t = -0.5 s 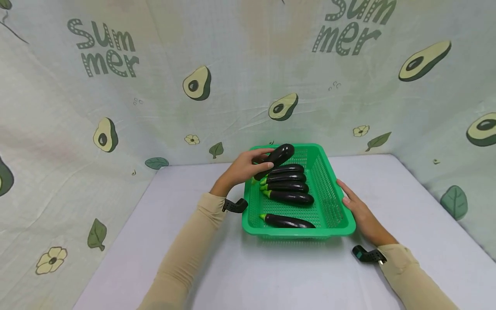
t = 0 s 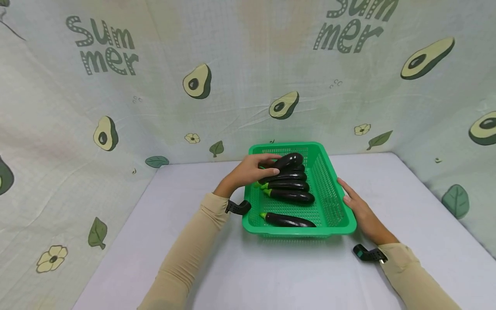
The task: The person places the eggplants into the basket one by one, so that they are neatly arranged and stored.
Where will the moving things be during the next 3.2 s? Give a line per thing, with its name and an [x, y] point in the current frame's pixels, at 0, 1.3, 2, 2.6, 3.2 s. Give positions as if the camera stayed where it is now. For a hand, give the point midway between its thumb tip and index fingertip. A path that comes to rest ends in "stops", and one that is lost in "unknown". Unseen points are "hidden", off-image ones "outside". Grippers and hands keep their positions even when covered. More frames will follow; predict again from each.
dark purple eggplant: [283, 164] [292, 182] [294, 192] [291, 210] [291, 210]
left hand: [283, 165] [293, 184] [296, 186] [279, 176] [245, 176]

